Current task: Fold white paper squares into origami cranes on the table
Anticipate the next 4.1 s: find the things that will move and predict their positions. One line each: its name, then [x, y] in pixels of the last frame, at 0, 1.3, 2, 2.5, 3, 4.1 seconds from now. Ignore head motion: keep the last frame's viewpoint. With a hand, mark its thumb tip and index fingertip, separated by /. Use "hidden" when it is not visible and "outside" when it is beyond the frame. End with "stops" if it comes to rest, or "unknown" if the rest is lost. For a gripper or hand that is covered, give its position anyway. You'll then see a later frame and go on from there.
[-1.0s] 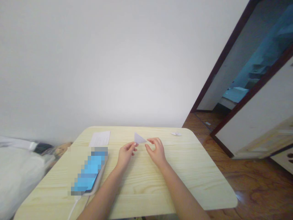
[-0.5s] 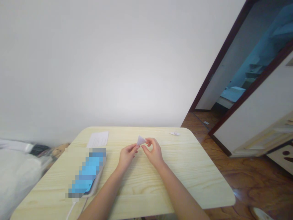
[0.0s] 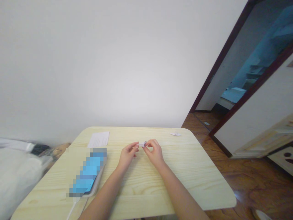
right hand: [144, 146]/[145, 146] [142, 147]/[142, 146] [147, 142]/[146, 142] [143, 147]/[142, 145] [142, 148]/[143, 142] [145, 145]/[148, 138]

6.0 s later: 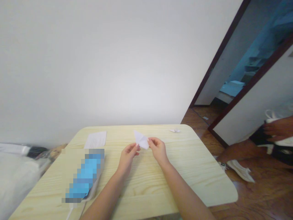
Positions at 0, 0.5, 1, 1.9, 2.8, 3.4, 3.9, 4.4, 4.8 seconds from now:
folded white origami paper: [141, 141] [142, 141] [140, 141] [145, 147] [141, 143] [138, 145] [138, 147] [138, 148] [138, 149]
left hand: [139, 145]/[139, 144] [140, 146]/[138, 146] [138, 144]/[138, 147] [142, 148]/[140, 151] [138, 145]/[137, 145] [135, 143]/[137, 138] [137, 145]/[139, 140] stops
right hand: [148, 140]/[147, 140] [141, 148]/[144, 141] [141, 150]/[143, 143] [144, 144]/[144, 147] [143, 145]/[145, 140] [143, 149]/[142, 147] [140, 157]/[137, 146] [141, 152]/[139, 147] [141, 151]/[139, 148]

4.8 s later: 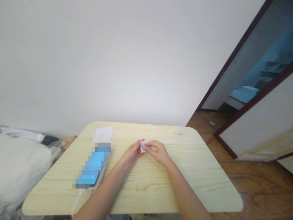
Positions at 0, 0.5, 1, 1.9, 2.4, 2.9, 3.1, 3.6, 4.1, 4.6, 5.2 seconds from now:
folded white origami paper: [143, 147] [143, 146] [146, 148] [147, 149] [144, 145] [148, 140] [148, 142] [146, 144] [148, 147] stops
left hand: [141, 141]/[144, 140] [142, 141]/[145, 141] [145, 144]/[146, 144] [146, 148]/[146, 146] [148, 153]/[145, 139] [146, 146]/[143, 139] [146, 147]/[144, 144] [144, 144]/[145, 142] [145, 145]/[146, 146] [145, 146]/[147, 147] [144, 144]/[144, 145]
right hand: [146, 149]/[144, 146] [149, 145]/[147, 144] [149, 149]/[145, 143] [148, 151]/[146, 145] [149, 146]/[148, 140] [150, 144]/[150, 136] [151, 143]/[151, 140] [150, 145]/[148, 144] [149, 147]/[145, 145] [149, 148]/[145, 146] [152, 142]/[151, 140]

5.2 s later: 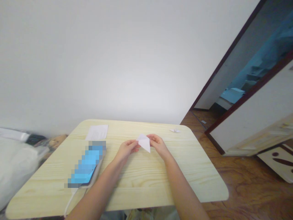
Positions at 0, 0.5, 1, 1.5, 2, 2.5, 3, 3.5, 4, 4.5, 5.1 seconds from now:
folded white origami paper: [144, 143] [145, 147] [145, 147] [142, 144] [141, 140] [138, 140] [141, 143] [142, 139] [141, 137] [143, 137] [144, 138]
left hand: [140, 141]/[140, 142] [142, 144]/[140, 142] [143, 147]/[143, 148] [140, 144]/[140, 144] [140, 142]/[140, 140] [139, 141]/[138, 140] [141, 142]/[140, 140] [140, 141]/[141, 138] [138, 139]/[140, 137] [138, 139]/[140, 138] [141, 141]/[141, 138]
right hand: [148, 140]/[147, 138] [145, 144]/[145, 143] [145, 146]/[145, 141] [148, 140]/[147, 144] [146, 143]/[145, 138] [145, 140]/[148, 136] [146, 141]/[146, 141] [147, 142]/[145, 140] [139, 145]/[140, 139] [141, 142]/[142, 141] [144, 138]/[148, 135]

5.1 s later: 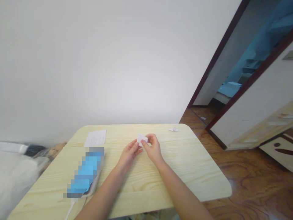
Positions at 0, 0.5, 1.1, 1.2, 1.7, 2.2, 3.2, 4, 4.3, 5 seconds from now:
folded white origami paper: [142, 140] [141, 142] [141, 142] [141, 143] [140, 144] [143, 142] [140, 139] [139, 140] [141, 142] [141, 150]
left hand: [139, 144]/[140, 141] [139, 144]/[138, 142] [139, 145]/[136, 140] [137, 144]/[135, 141] [137, 143]/[136, 141] [138, 143]/[137, 141] [139, 143]/[139, 145] [138, 143]/[138, 144] [138, 146]/[138, 147] [139, 146]/[138, 148]
right hand: [143, 141]/[146, 137] [144, 140]/[147, 137] [144, 141]/[144, 138] [144, 141]/[144, 137] [143, 142]/[144, 140] [147, 138]/[147, 138] [140, 142]/[141, 145] [141, 143]/[144, 139] [141, 144]/[144, 135] [142, 144]/[141, 145]

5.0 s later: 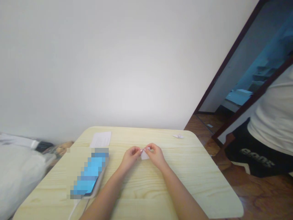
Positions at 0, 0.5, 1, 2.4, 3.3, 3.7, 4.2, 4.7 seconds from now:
folded white origami paper: [145, 154] [142, 154] [142, 154] [141, 149] [146, 155] stops
left hand: [143, 150]/[141, 152] [140, 148]/[140, 150] [140, 149]/[140, 150] [141, 149]/[140, 147] [144, 159]/[146, 158] [143, 159]/[144, 156] stops
right hand: [146, 148]/[145, 149] [146, 149]/[145, 151] [147, 150]/[145, 151] [146, 150]/[145, 151] [149, 152]/[149, 150] [150, 153]/[147, 153] [149, 155]/[144, 155] [149, 156]/[144, 156]

